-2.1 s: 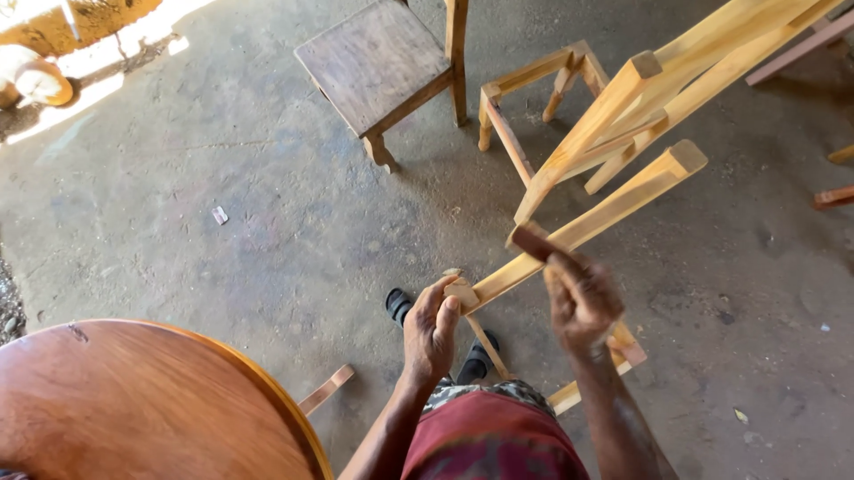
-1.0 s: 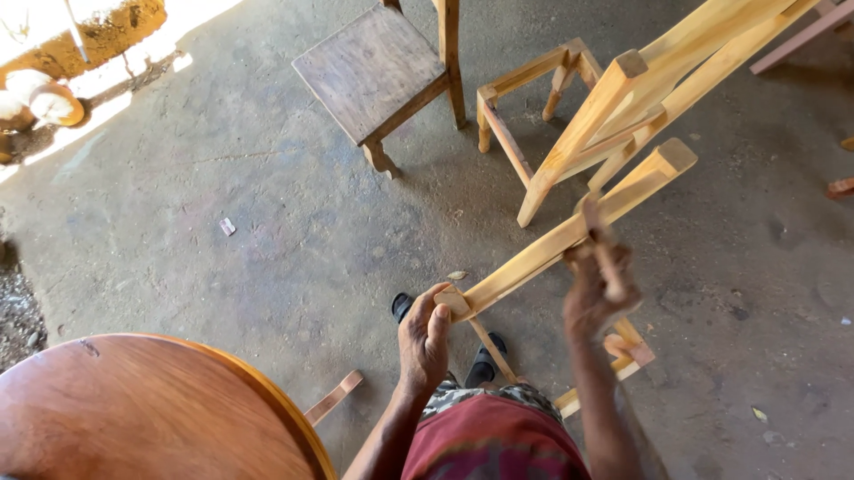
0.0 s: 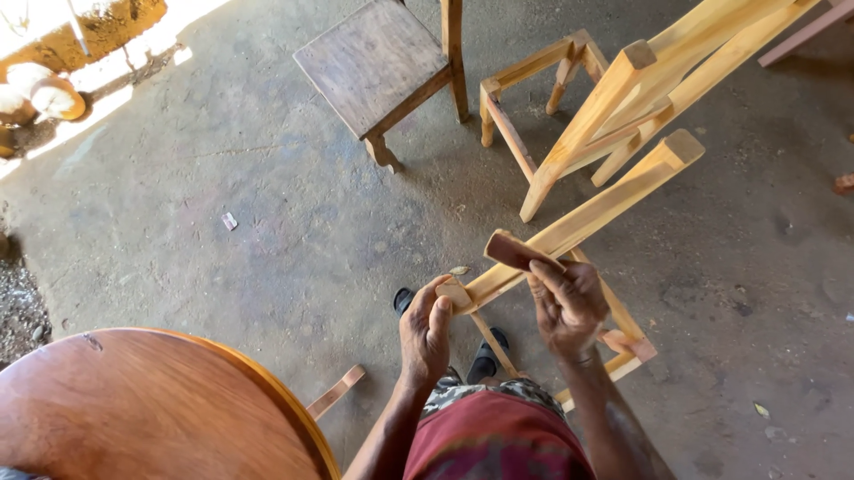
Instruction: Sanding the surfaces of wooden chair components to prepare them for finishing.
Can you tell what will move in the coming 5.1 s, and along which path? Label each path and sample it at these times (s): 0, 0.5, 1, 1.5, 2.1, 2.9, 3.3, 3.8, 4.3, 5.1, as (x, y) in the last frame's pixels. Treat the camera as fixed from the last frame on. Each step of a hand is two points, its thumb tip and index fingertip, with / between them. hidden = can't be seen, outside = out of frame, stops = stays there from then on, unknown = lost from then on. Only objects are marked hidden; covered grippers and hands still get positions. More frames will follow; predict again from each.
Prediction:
flat wooden sanding block with dark red sandpaper: (524, 256) (542, 229) (637, 179) (612, 206) (633, 204) (615, 202) (556, 228) (491, 275) (490, 277) (466, 253)
left hand: (444, 297)/(445, 277) (446, 297)/(448, 276) (448, 298)/(449, 277) (445, 298)/(447, 278) (443, 299)/(446, 280) (445, 298)/(448, 279) (446, 299)/(450, 279) (446, 299)/(448, 278) (448, 296)/(445, 276) (458, 248)/(466, 243)
right hand: (535, 276)/(541, 269) (565, 260)/(571, 249) (646, 196)/(642, 191) (621, 224)/(620, 212) (631, 229)/(632, 216) (598, 231)/(600, 229) (552, 264)/(555, 252) (513, 294)/(511, 281) (503, 300)/(501, 279) (488, 280)/(510, 276)

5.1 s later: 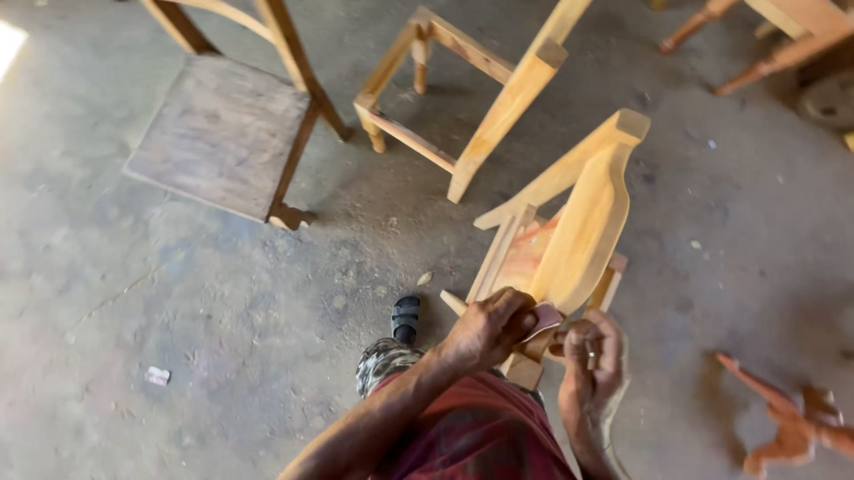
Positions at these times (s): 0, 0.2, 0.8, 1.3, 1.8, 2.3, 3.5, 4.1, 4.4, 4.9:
flat wooden sanding block with dark red sandpaper: (540, 320) (547, 303) (556, 281) (558, 278) (558, 295) (558, 277) (548, 277) (584, 213) (551, 225) (540, 323)
left hand: (532, 320)/(531, 308) (542, 293)/(532, 286) (562, 275)/(574, 242) (574, 291)/(585, 262) (581, 300)/(584, 268) (558, 275)/(549, 257) (548, 267)/(559, 249) (582, 201)/(588, 194) (551, 222)/(562, 209) (549, 319)/(551, 316)
right hand: (576, 335)/(586, 315) (542, 345)/(549, 328) (519, 356)/(528, 339) (511, 368)/(525, 349) (511, 370)/(525, 349) (508, 368)/(524, 348) (508, 373)/(523, 351) (508, 369)/(528, 347) stops

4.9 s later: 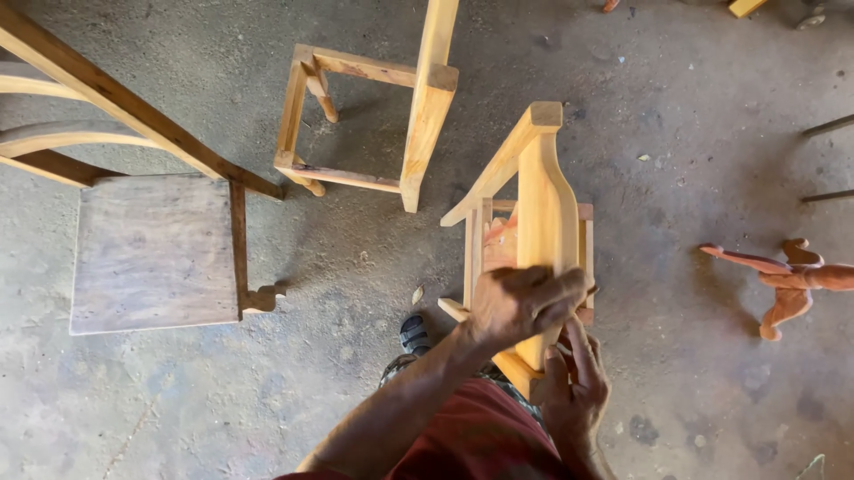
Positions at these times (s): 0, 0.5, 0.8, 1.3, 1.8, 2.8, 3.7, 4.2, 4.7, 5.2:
flat wooden sanding block with dark red sandpaper: (574, 296) (580, 219) (577, 250) (582, 212) (575, 254) (579, 231) (558, 166) (543, 215) (549, 215) (546, 154)
left hand: (581, 289)/(580, 284) (582, 210)/(584, 199) (588, 246)/(586, 234) (588, 207)/(588, 196) (589, 253)/(584, 240) (583, 226)/(585, 223) (549, 161)/(556, 156) (543, 219)/(551, 202) (546, 217)/(549, 199) (541, 157)/(546, 143)

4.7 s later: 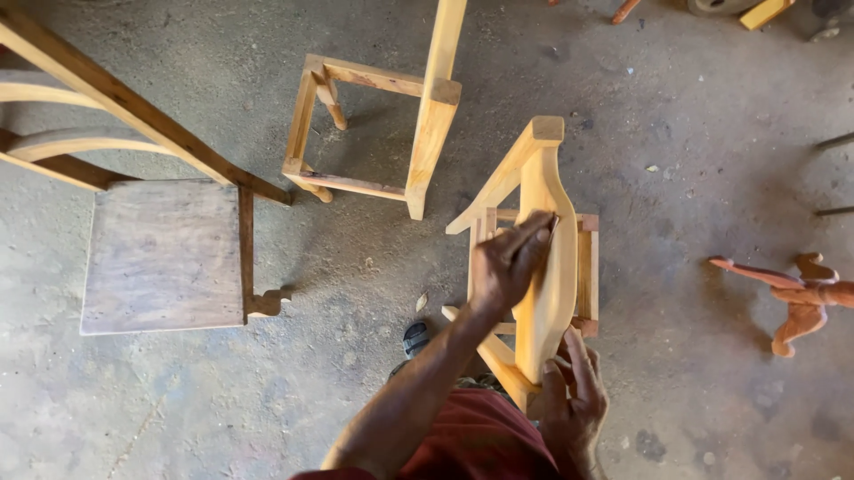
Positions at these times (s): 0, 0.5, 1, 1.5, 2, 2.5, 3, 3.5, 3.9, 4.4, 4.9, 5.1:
flat wooden sanding block with dark red sandpaper: (546, 229) (545, 168) (540, 160) (541, 191) (538, 202) (527, 257) (538, 226) (533, 220) (531, 207) (518, 185) (534, 206) (534, 247)
left hand: (542, 232)/(546, 214) (539, 172)/(545, 158) (547, 157)/(544, 145) (541, 191)/(544, 198) (536, 199)/(541, 191) (534, 259)/(544, 245) (540, 219)/(543, 213) (536, 228)/(538, 214) (522, 196)/(532, 193) (511, 178)/(530, 177) (523, 206)/(541, 194) (533, 224)/(549, 215)
right hand: (555, 363)/(572, 329) (553, 369)/(570, 335) (552, 351)/(562, 323) (533, 329)/(541, 314) (521, 322)/(531, 308) (519, 322)/(530, 308) (518, 325)/(529, 312) (520, 327)/(530, 312) (524, 329)/(534, 316) stops

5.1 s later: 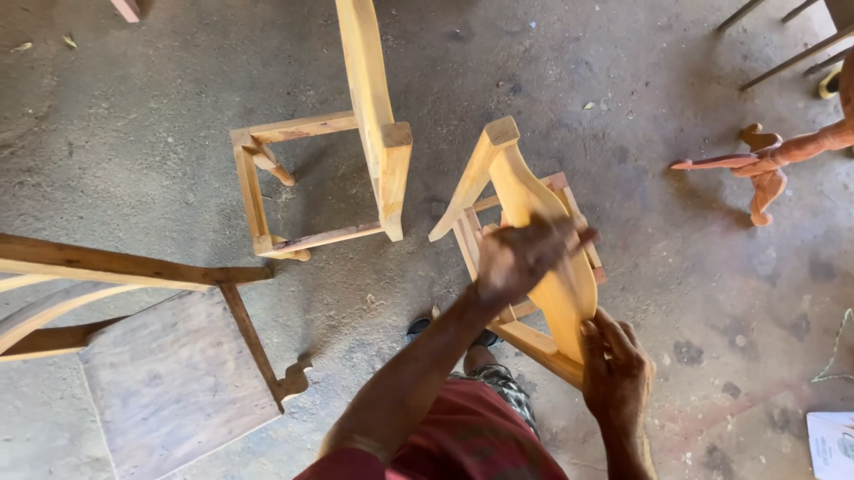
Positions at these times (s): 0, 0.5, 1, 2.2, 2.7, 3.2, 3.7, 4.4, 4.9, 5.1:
flat wooden sanding block with dark red sandpaper: (571, 243) (524, 171) (536, 191) (567, 224) (586, 275) (578, 250) (577, 297) (591, 316) (586, 336) (570, 309)
left hand: (562, 221)/(573, 205) (514, 170)/(527, 156) (530, 188)/(544, 178) (553, 235)/(567, 205) (580, 295)/(591, 275) (574, 252)/(578, 228) (579, 311)/(593, 283) (595, 325)/(606, 301) (583, 347)/(599, 326) (569, 318)/(581, 300)
right hand: (588, 323)/(592, 305) (591, 329)/(593, 311) (593, 330)/(595, 312) (593, 324)/(594, 306) (593, 324)/(594, 307) (584, 320)/(585, 302) (605, 333)/(594, 319) (627, 345)/(614, 320) (618, 333)/(605, 311) (614, 338)/(604, 315)

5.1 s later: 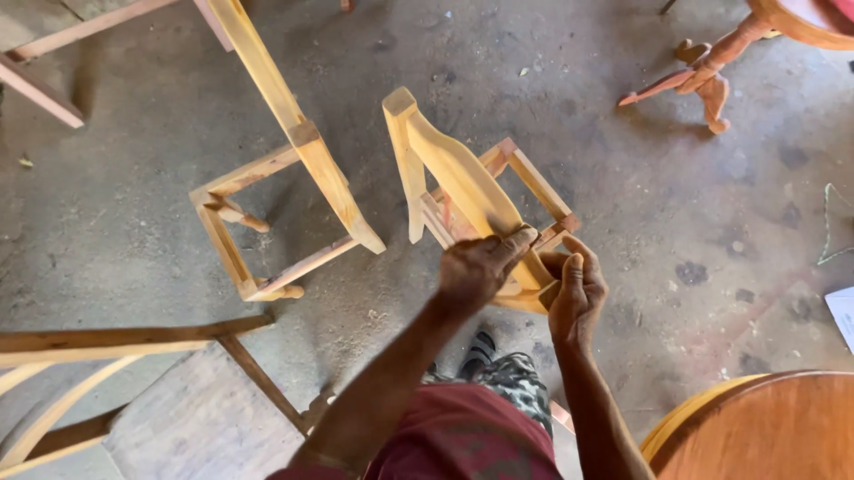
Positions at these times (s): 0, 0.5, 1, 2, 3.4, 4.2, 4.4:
flat wooden sanding block with dark red sandpaper: (524, 241) (526, 270) (527, 268) (513, 247) (517, 251) (520, 246) (527, 265)
left hand: (527, 249)/(530, 229) (527, 275)/(542, 252) (534, 280)/(543, 260) (521, 255)/(525, 232) (513, 256)/(531, 237) (509, 258)/(540, 235) (513, 275)/(548, 262)

